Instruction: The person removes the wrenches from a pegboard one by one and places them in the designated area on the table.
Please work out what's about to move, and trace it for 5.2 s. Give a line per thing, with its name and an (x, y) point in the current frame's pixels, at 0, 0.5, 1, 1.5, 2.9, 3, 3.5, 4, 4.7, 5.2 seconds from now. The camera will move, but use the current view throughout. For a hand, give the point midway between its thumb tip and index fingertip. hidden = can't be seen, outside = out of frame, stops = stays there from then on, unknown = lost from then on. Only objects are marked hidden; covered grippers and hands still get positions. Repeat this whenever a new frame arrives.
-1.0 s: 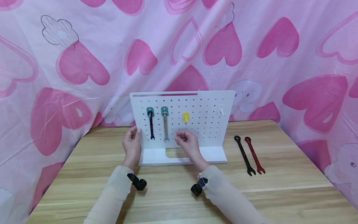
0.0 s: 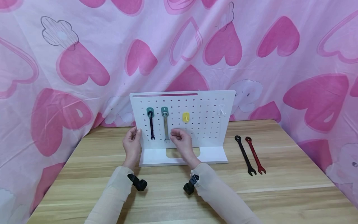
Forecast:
silver wrench: (166, 128) (166, 128) (166, 128) (165, 128) (166, 131) (166, 131) (166, 133) (166, 135) (166, 139) (165, 140)
right hand: (170, 134) (168, 135) (167, 135) (166, 135) (165, 136) (165, 137) (165, 139) (166, 142) (166, 145) (164, 147)

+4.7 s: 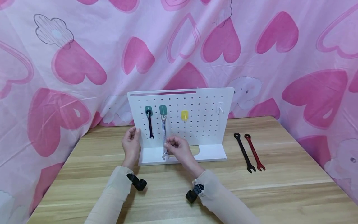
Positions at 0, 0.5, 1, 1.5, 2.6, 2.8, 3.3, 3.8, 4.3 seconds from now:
silver wrench: (164, 138) (163, 139) (162, 137) (167, 138) (195, 139) (201, 141) (213, 142) (231, 145) (248, 145)
right hand: (165, 144) (163, 146) (163, 144) (166, 146) (195, 149) (202, 149) (215, 151) (232, 152) (248, 151)

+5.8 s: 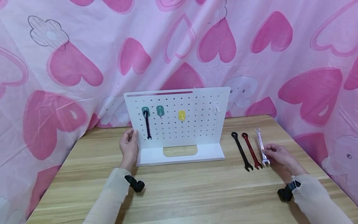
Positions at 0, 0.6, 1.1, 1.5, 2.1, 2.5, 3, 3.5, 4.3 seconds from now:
right hand: (264, 153) (266, 154) (265, 154) (265, 154) (265, 155) (265, 155) (266, 155) (266, 155) (244, 141)

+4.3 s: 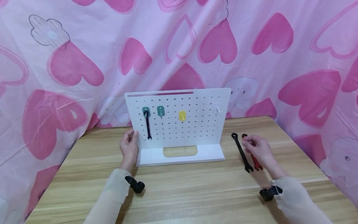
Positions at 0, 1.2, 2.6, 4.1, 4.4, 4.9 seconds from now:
right hand: (244, 142) (182, 139) (151, 132) (146, 134) (147, 135) (147, 137)

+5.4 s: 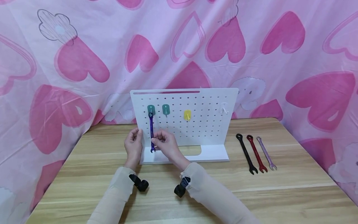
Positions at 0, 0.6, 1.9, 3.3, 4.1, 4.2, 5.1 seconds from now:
purple wrench: (152, 133) (151, 135) (159, 135) (194, 143) (216, 144) (219, 144) (246, 144)
right hand: (151, 139) (151, 142) (159, 142) (195, 151) (217, 152) (220, 152) (248, 150)

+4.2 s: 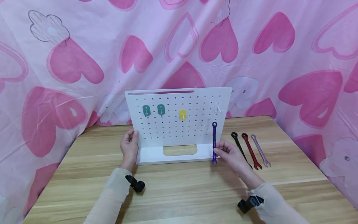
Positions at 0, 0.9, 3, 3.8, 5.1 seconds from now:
purple wrench: (214, 143) (241, 142) hidden (271, 148) (268, 150)
right hand: (216, 150) (242, 148) unknown

